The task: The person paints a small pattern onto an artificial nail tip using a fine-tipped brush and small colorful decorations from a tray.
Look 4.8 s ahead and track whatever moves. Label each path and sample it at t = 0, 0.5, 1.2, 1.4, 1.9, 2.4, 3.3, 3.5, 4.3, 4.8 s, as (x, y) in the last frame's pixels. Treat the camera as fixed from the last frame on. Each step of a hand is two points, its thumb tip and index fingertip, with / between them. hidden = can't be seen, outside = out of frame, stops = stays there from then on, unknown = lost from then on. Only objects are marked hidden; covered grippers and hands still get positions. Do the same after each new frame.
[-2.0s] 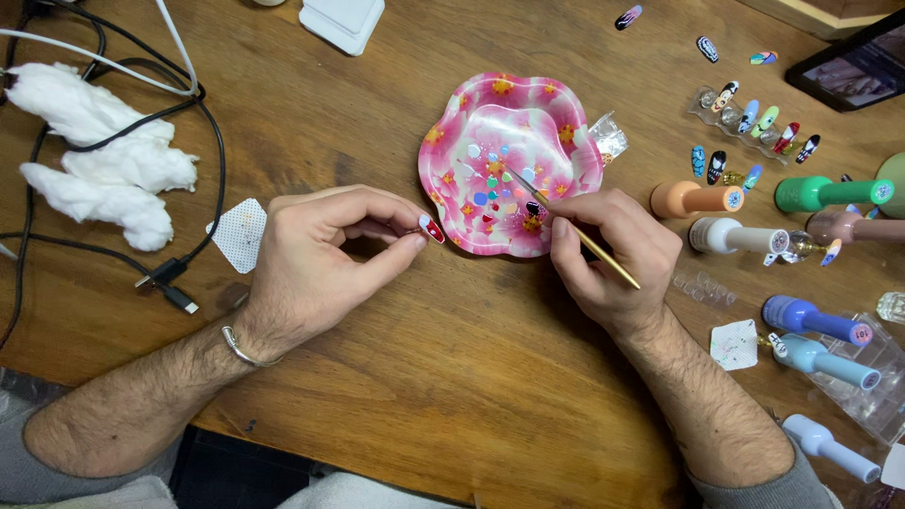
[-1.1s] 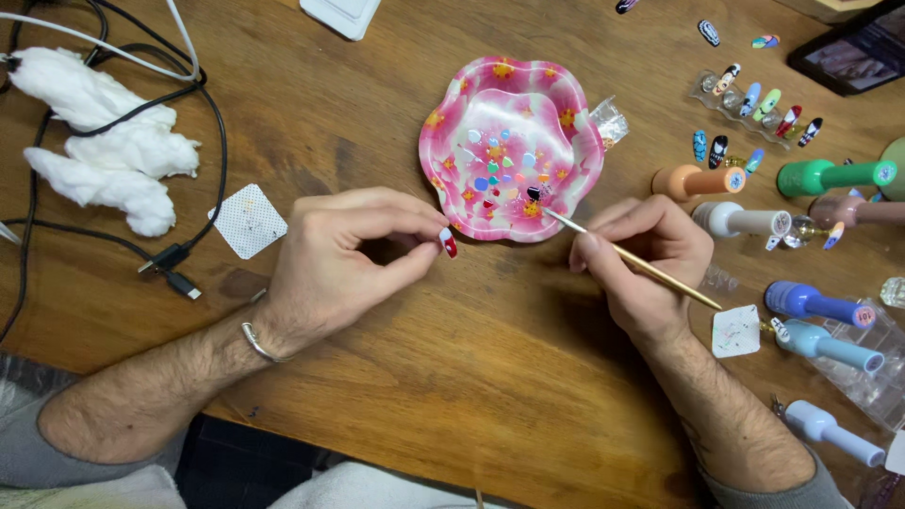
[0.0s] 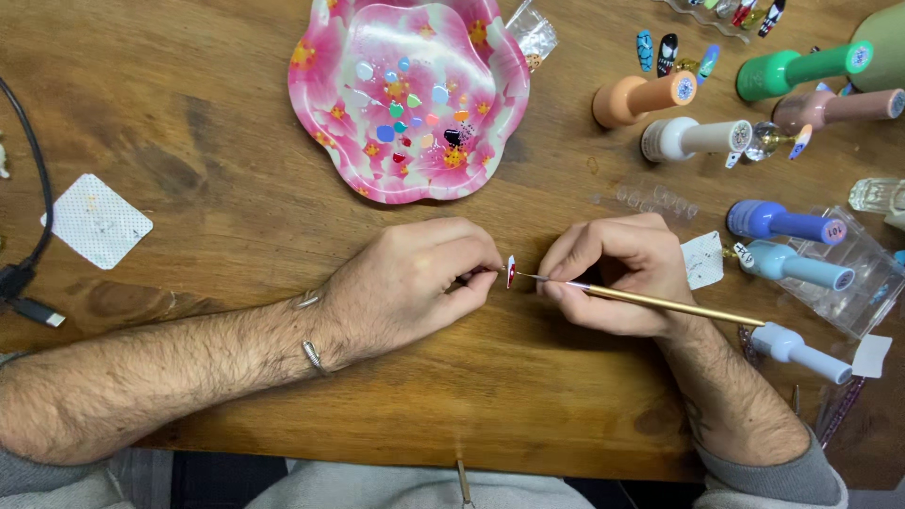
gold-handled fine nail brush: (641, 300) (631, 283) (631, 272) (632, 249) (556, 184) (547, 163) (629, 306) (626, 297) (622, 289) (605, 312)
left hand: (494, 268)/(494, 274) (493, 262)/(487, 260) (490, 260)/(487, 258) (487, 262)/(485, 260) (481, 271)/(482, 272) (481, 272)/(482, 276) (487, 266)/(483, 269) (484, 266)/(481, 272) (481, 263)/(472, 273) (488, 264)/(478, 268)
right hand: (536, 284)/(551, 288) (533, 268)/(559, 273) (535, 262)/(560, 266) (547, 237)/(561, 231) (514, 134)/(531, 137) (501, 124)/(522, 138) (550, 286)/(570, 287) (543, 280)/(547, 279) (527, 275)/(550, 277) (528, 280)/(548, 285)

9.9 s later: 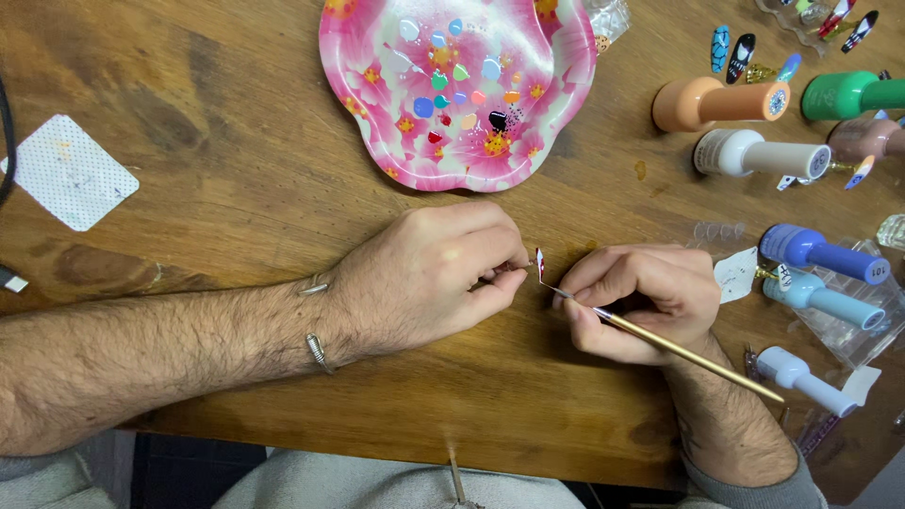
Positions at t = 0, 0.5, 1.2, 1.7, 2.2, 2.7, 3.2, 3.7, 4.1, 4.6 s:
gold-handled fine nail brush: (662, 342) (676, 334) (576, 156) (541, 141) (560, 144) (657, 336) (656, 343) (637, 321) (676, 323) (650, 322)
red and white artificial nail tip: (539, 264) (538, 267) (413, 256) (412, 254) (408, 253) (444, 276) (476, 296) (475, 294) (487, 292) (489, 302)
left hand: (520, 265)/(510, 272) (517, 267)/(505, 276) (390, 259)/(382, 265) (385, 255)/(385, 258) (383, 251)/(378, 258) (434, 268)/(442, 263) (472, 292)/(478, 288) (477, 290)/(476, 286) (494, 278)/(496, 280) (501, 289)/(504, 292)
right hand: (559, 300)/(591, 315) (575, 297)/(600, 308) (528, 115)/(529, 117) (507, 100)/(492, 97) (532, 101)/(509, 98) (597, 298)/(622, 313) (564, 329)/(575, 326) (536, 319)/(545, 318) (590, 318)/(592, 311) (567, 314)/(574, 306)

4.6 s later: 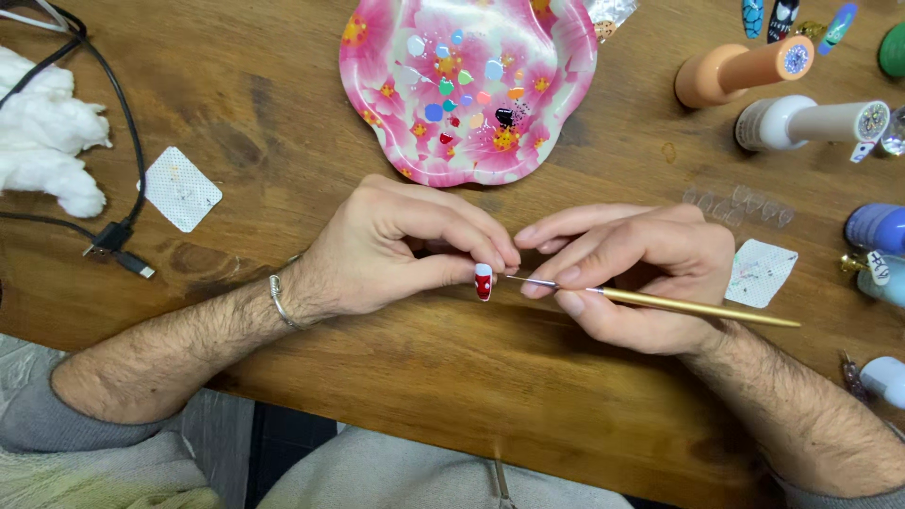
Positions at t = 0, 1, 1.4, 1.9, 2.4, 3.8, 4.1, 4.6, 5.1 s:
gold-handled fine nail brush: (646, 300) (636, 310) (635, 307) (635, 304) (633, 307) (628, 309) (628, 311) (629, 316) (629, 307)
right hand: (559, 293)/(566, 285) (537, 298)/(545, 288) (542, 294)/(548, 288) (539, 292)/(549, 283) (539, 295)/(546, 288) (536, 298)/(546, 293) (535, 300)/(545, 296) (530, 305)/(538, 298) (538, 294)/(549, 291)

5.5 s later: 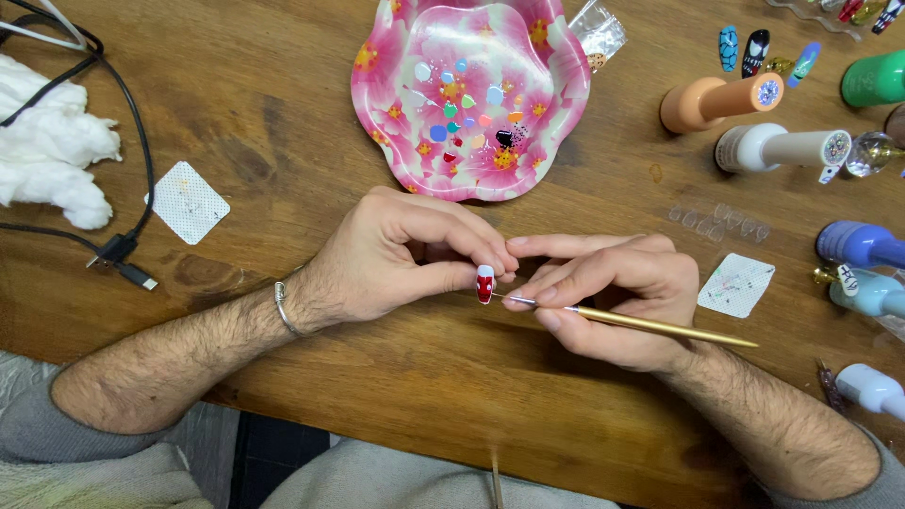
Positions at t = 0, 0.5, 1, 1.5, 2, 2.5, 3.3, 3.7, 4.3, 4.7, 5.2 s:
gold-handled fine nail brush: (624, 320) (629, 318) (628, 319) (625, 318) (639, 305) (628, 311) (628, 316) stops
red and white artificial nail tip: (485, 284) (488, 278) (487, 276) (487, 275) (491, 257) stops
left hand: (493, 274)/(499, 274) (491, 271)/(502, 268) (486, 271)/(500, 266) (486, 270)/(500, 266) (493, 254)/(485, 258) (484, 243)/(482, 249) stops
right hand: (535, 310)/(544, 306) (540, 304)/(551, 305) (539, 304)/(550, 305) (540, 304)/(549, 306) (549, 269)/(569, 274) (536, 273)/(558, 284) (533, 281)/(549, 289) (531, 280)/(550, 291) (534, 278)/(550, 285) (531, 278)/(550, 288) (530, 281)/(552, 295)

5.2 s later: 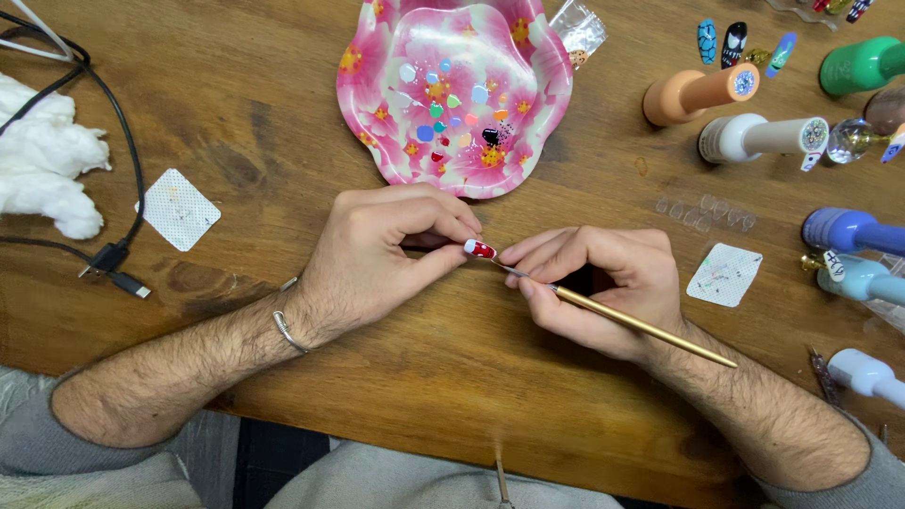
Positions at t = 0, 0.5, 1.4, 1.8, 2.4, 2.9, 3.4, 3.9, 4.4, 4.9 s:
gold-handled fine nail brush: (614, 312) (615, 309) (614, 312) (614, 313) (614, 311) (610, 232) (509, 133) (596, 179) (652, 328) (635, 318)
red and white artificial nail tip: (479, 250) (479, 250) (479, 249) (479, 249) (477, 250) (432, 260) (359, 235) (402, 271) (477, 290) (484, 283)
left hand: (474, 243)/(472, 247) (472, 241)/(470, 247) (472, 242)/(470, 245) (473, 241)/(470, 247) (470, 241)/(467, 248) (432, 253)/(425, 257) (361, 223)/(348, 226) (397, 263)/(396, 265) (471, 286)/(477, 282) (479, 280)/(479, 280)
right hand: (518, 279)/(540, 292) (522, 275)/(537, 281) (518, 277)/(540, 290) (519, 278)/(538, 288) (520, 273)/(536, 280) (573, 203)/(546, 186) (479, 104)/(475, 121) (570, 150)/(564, 120) (573, 301)/(558, 294) (532, 300)/(553, 302)

